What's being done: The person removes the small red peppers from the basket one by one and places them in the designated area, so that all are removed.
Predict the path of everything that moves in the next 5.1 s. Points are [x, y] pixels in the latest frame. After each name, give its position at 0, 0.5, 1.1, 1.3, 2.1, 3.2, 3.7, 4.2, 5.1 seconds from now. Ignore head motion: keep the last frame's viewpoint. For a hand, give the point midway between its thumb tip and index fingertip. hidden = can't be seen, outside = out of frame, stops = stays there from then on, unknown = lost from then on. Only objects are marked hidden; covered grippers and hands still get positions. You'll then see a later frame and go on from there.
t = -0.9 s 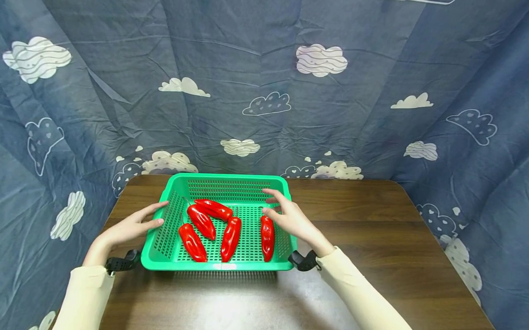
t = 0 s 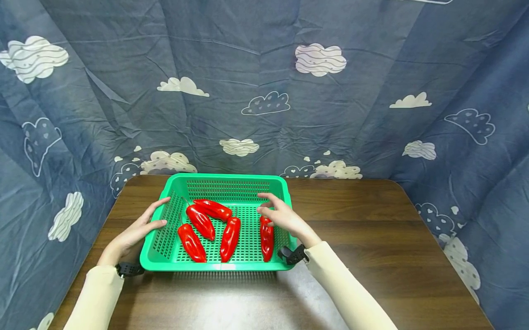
small red pepper: [267, 237] [267, 237] [267, 238] [265, 238] [258, 239] [254, 238] [252, 229] [256, 223] [282, 214]
right hand: [266, 202] [264, 207] [261, 214] [260, 215] [257, 222] [256, 222] [255, 214] [261, 207] [288, 198]

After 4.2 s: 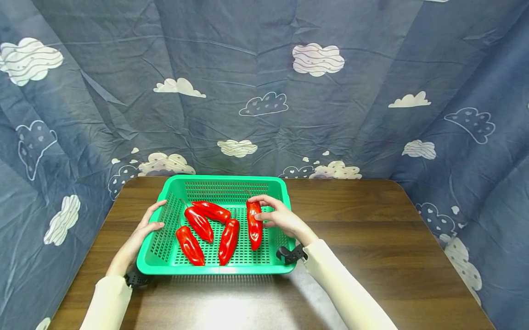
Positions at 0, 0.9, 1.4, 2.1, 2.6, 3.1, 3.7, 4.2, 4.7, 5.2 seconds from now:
small red pepper: [255, 225] [281, 216] [296, 216] [308, 219] [313, 223] [313, 227] stops
right hand: [259, 208] [287, 200] [302, 199] [315, 204] [319, 208] [320, 214] [318, 216] [316, 216] [318, 215] [324, 210]

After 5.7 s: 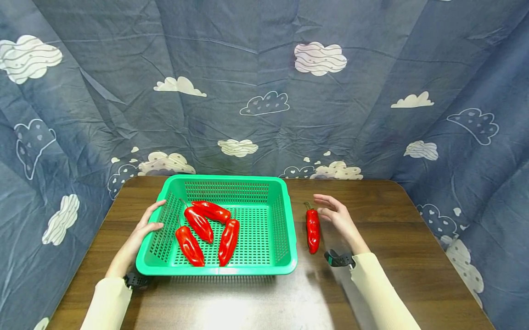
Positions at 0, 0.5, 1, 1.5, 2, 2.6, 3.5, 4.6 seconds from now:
right hand: [324, 202] [307, 197] [286, 199] [271, 201] [260, 203] [247, 210] [239, 217] [237, 220]

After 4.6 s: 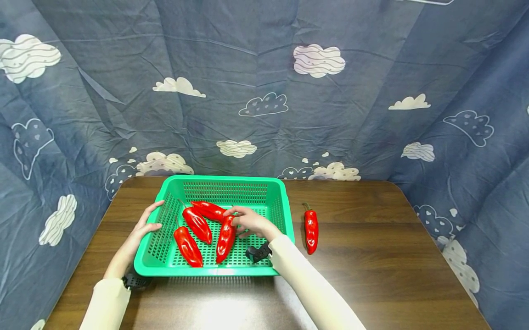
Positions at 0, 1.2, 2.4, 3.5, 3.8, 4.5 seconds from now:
small red pepper: [226, 238] [237, 224] [266, 219] [297, 220] [305, 221] [322, 221]
right hand: [236, 220] [241, 205] [269, 200] [303, 201] [311, 203] [327, 204]

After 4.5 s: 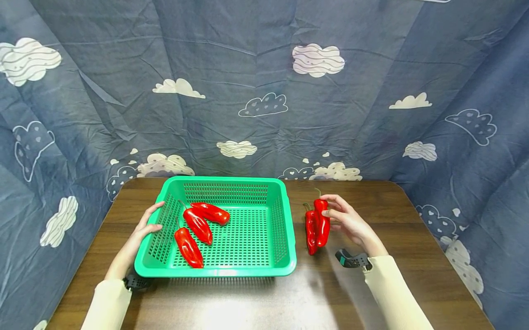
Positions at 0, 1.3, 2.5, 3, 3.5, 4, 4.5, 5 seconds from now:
right hand: [328, 205] [335, 214] [332, 214] [337, 208] [327, 202] [311, 197] [289, 194] [275, 195]

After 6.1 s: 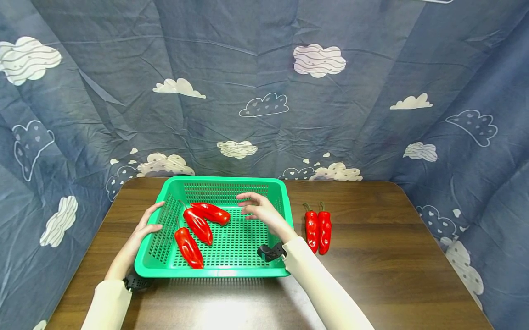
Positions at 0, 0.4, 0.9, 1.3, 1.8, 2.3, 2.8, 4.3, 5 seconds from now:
small red pepper: [212, 213] [212, 213] [212, 213] [212, 213] [212, 212] [218, 216] [225, 219] [227, 224] [233, 225]
right hand: [247, 203] [241, 203] [235, 205] [230, 210] [228, 211] [237, 213] [246, 215] [238, 213] [239, 212]

